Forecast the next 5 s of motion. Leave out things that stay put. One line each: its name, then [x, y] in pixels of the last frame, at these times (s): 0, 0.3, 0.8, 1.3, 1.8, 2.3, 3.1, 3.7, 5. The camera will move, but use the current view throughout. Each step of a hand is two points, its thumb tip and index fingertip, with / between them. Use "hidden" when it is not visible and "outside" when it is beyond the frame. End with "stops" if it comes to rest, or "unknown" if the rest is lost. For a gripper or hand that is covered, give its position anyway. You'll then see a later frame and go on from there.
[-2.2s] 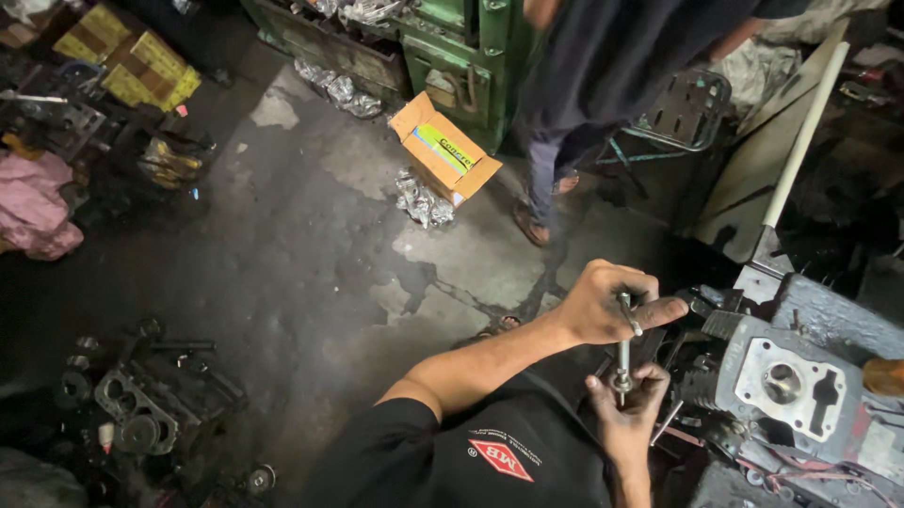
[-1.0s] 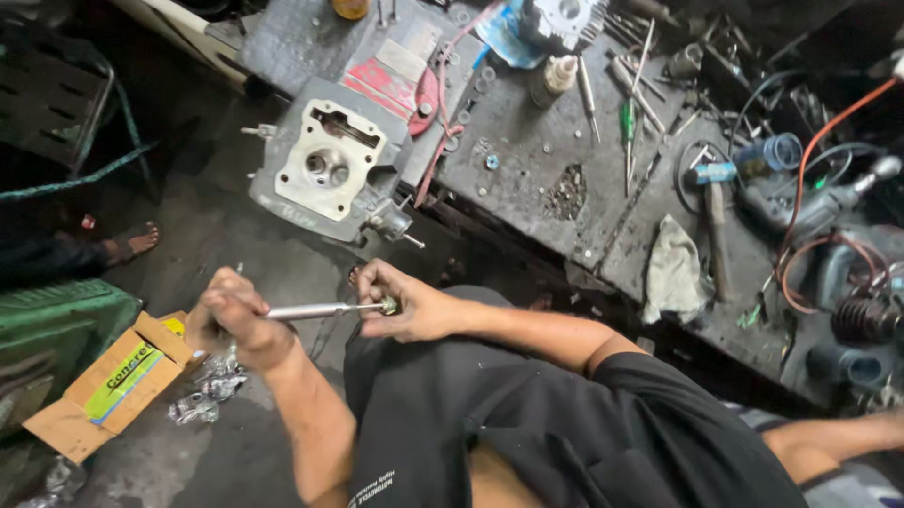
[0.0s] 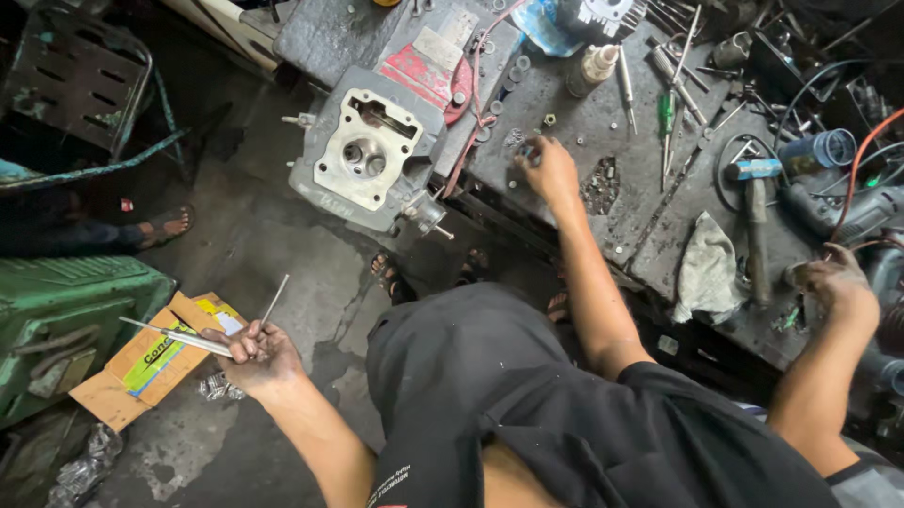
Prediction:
steel T-handle cutter holder: [198, 341] [171, 343] [351, 284] [388, 290] [339, 342] [322, 358] [377, 279] [331, 298] [282, 332]
blue valve seat cutter head: [530, 151] [513, 157] [448, 180] [450, 279] [337, 381] [248, 462] [360, 317] [284, 308] [184, 431]
left hand: [208, 341]/[204, 331] [183, 348]/[185, 334] [360, 299]/[335, 282] [401, 301]/[377, 284] [316, 341]/[324, 335] [254, 341]/[302, 343] [336, 240]/[364, 262] [266, 308]/[280, 288] [238, 354]/[262, 368]
right hand: [520, 158]/[532, 142] [520, 149]/[534, 145] [490, 145]/[474, 122] [487, 201]/[481, 174] [398, 305]/[391, 305] [377, 339]/[375, 327] [482, 248]/[446, 297] [420, 219]/[417, 294] [308, 242]/[345, 296]

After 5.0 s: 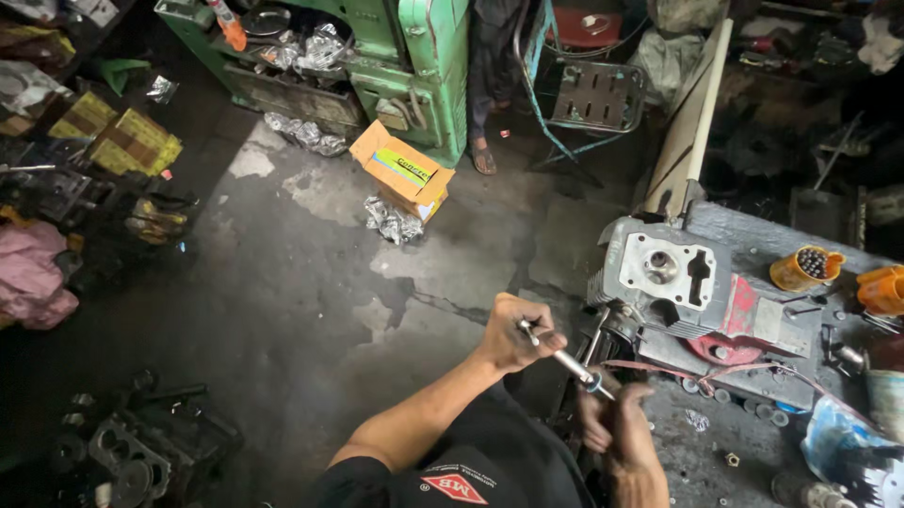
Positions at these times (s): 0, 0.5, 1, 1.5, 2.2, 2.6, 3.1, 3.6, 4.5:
steel T-handle cutter holder: [562, 357] [572, 349] [572, 346] [566, 323] [653, 383] [721, 426] [772, 452] [805, 483] [786, 482]
blue valve seat cutter head: [592, 382] [606, 380] [607, 379] [606, 357] hidden hidden [755, 394] [792, 444] [771, 437]
left hand: [569, 344]/[538, 344] [571, 322]/[544, 328] [569, 305]/[536, 326] [534, 265]/[540, 302] [613, 378]/[620, 364] [585, 387]/[660, 362] [626, 334]/[634, 310] [724, 369]/[744, 330] [722, 402]/[752, 362]
right hand: [640, 383]/[581, 406] [661, 379]/[599, 416] [663, 379]/[607, 424] [647, 402]/[588, 381] [820, 436]/[807, 399] [745, 436]/[726, 395] [753, 456]/[778, 428] outside/[819, 460] [838, 476]/[784, 455]

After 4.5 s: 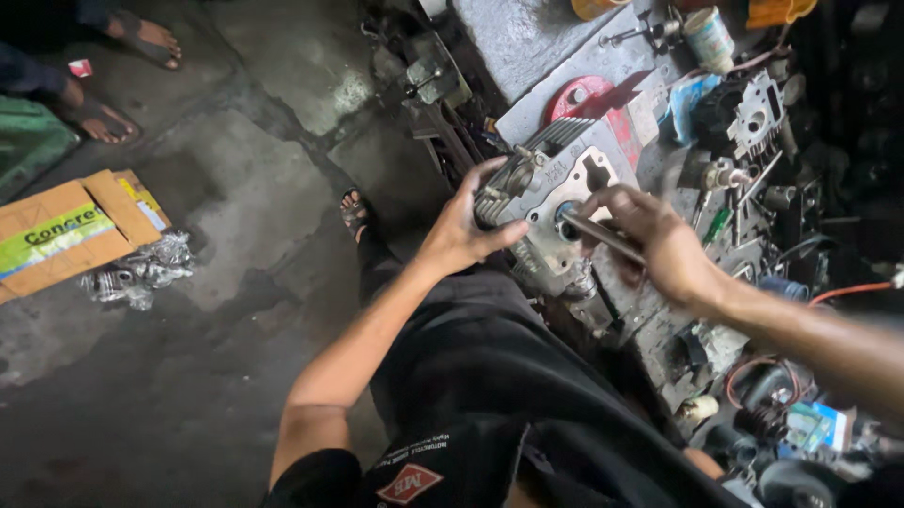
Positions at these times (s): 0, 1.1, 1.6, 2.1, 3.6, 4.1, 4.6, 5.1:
steel T-handle cutter holder: [605, 236] [574, 250] [594, 290] [579, 260] [564, 281] [586, 313] [557, 263] [596, 315]
blue valve seat cutter head: [568, 213] [551, 228] [555, 258] [558, 241] [543, 265] [549, 276] [531, 244] [573, 296]
left hand: [520, 227]/[503, 160] [557, 331]/[512, 252] [731, 254]/[694, 229] [544, 341]/[529, 325] [531, 372]/[509, 317] [702, 283]/[677, 261] [511, 361]/[503, 340] [692, 258]/[694, 166]
right hand: [622, 199]/[586, 209] [630, 290]/[597, 233] [628, 302]/[589, 283] [611, 293]/[609, 264] [603, 330]/[580, 259] [594, 309]/[567, 300] [580, 302]/[557, 241] [588, 346]/[582, 313]

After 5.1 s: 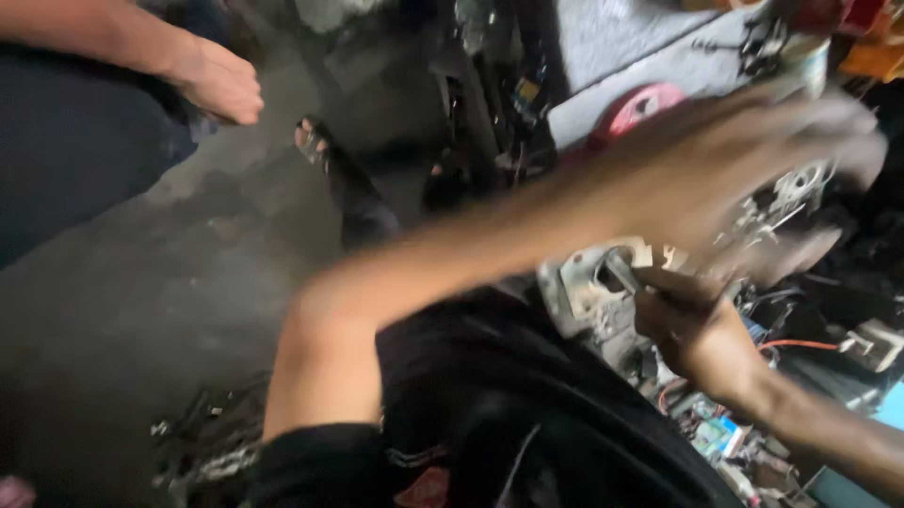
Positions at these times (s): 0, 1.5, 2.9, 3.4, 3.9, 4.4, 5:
steel T-handle cutter holder: [636, 285] [639, 287] [634, 309] [578, 265] [601, 284] [560, 256] [593, 289]
blue valve seat cutter head: [613, 258] [602, 233] hidden [558, 237] [568, 233] [543, 228] [563, 240]
left hand: [802, 258]/[878, 144] [794, 291]/[780, 221] [684, 283]/[597, 238] [537, 373]/[487, 258] [768, 294]/[725, 247] [489, 350]/[485, 299] [694, 281]/[691, 240]
right hand: [622, 322]/[616, 276] [657, 310]/[624, 267] [704, 305]/[737, 253] [592, 306]/[594, 268] [628, 311]/[609, 279] [577, 302]/[577, 240] [600, 266]/[550, 261]

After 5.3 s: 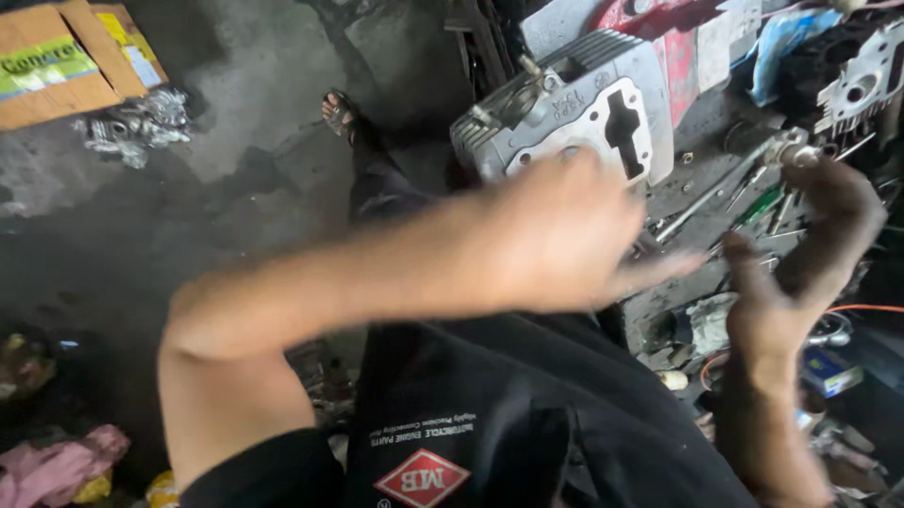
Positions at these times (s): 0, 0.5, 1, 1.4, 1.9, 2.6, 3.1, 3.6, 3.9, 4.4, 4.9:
steel T-handle cutter holder: [640, 240] [594, 228] [603, 235] [548, 217] [561, 272] [508, 194] [550, 235] [624, 256] [712, 202] [625, 198] [608, 195]
blue valve seat cutter head: [592, 187] [571, 195] [559, 182] [520, 186] [529, 224] [488, 167] [512, 192] [560, 200] [760, 149] [623, 144] [590, 142]
left hand: [669, 267]/[559, 237] [551, 364]/[513, 254] [773, 236]/[740, 164] [486, 330]/[484, 291] [682, 218]/[726, 107] [449, 311]/[431, 282] [700, 211]/[705, 116] unknown
right hand: [704, 237]/[771, 168] [620, 285]/[612, 198] [647, 262]/[607, 216] [570, 276]/[563, 195] [538, 290]/[532, 278] [532, 241]/[523, 166] [540, 234]/[527, 248] [675, 269]/[658, 227] [691, 245]/[710, 197] [619, 190]/[619, 170] [600, 196]/[608, 169]

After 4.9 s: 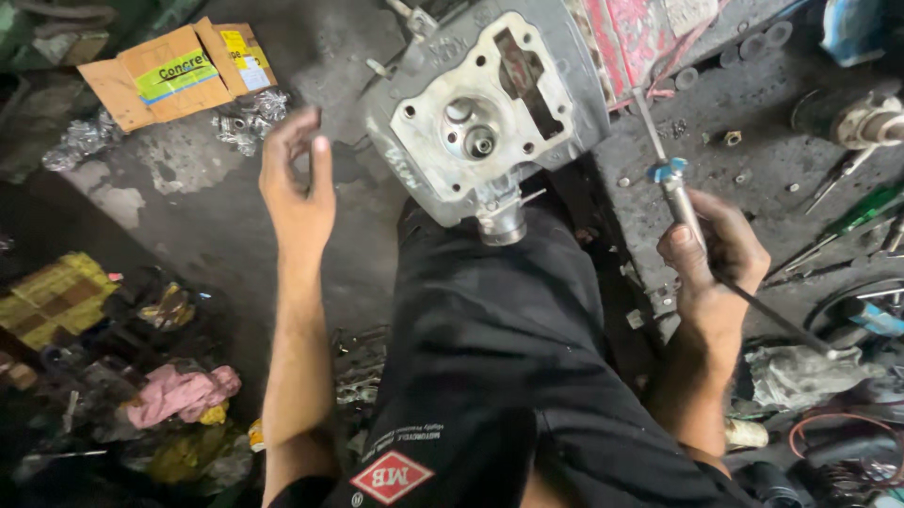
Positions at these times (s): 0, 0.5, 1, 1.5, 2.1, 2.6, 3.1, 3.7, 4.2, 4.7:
steel T-handle cutter holder: [688, 226] [681, 232] [668, 221] [611, 200] [618, 134] [585, 151] [571, 160] [530, 158] [538, 195] [510, 174]
blue valve seat cutter head: [668, 171] [663, 180] [654, 173] [571, 148] [591, 98] [565, 117] [537, 109] [513, 128] [509, 152] [482, 135]
left hand: [323, 142]/[311, 120] [423, 94]/outside [474, 165]/[455, 92] [422, 101]/[412, 104] [524, 243]/[534, 207] [567, 251]/[544, 176] [729, 145]/[731, 71] [428, 239]/[401, 153] [680, 164]/[690, 108] [490, 266]/[473, 264]
right hand: [678, 226]/[689, 199] [678, 235]/[683, 206] [668, 233]/[672, 205] [605, 210]/[613, 171] [670, 151]/[623, 94] [618, 193]/[613, 125] [615, 172]/[606, 124] [548, 218]/[546, 131] [523, 171]/[473, 169] [558, 228]/[535, 153]

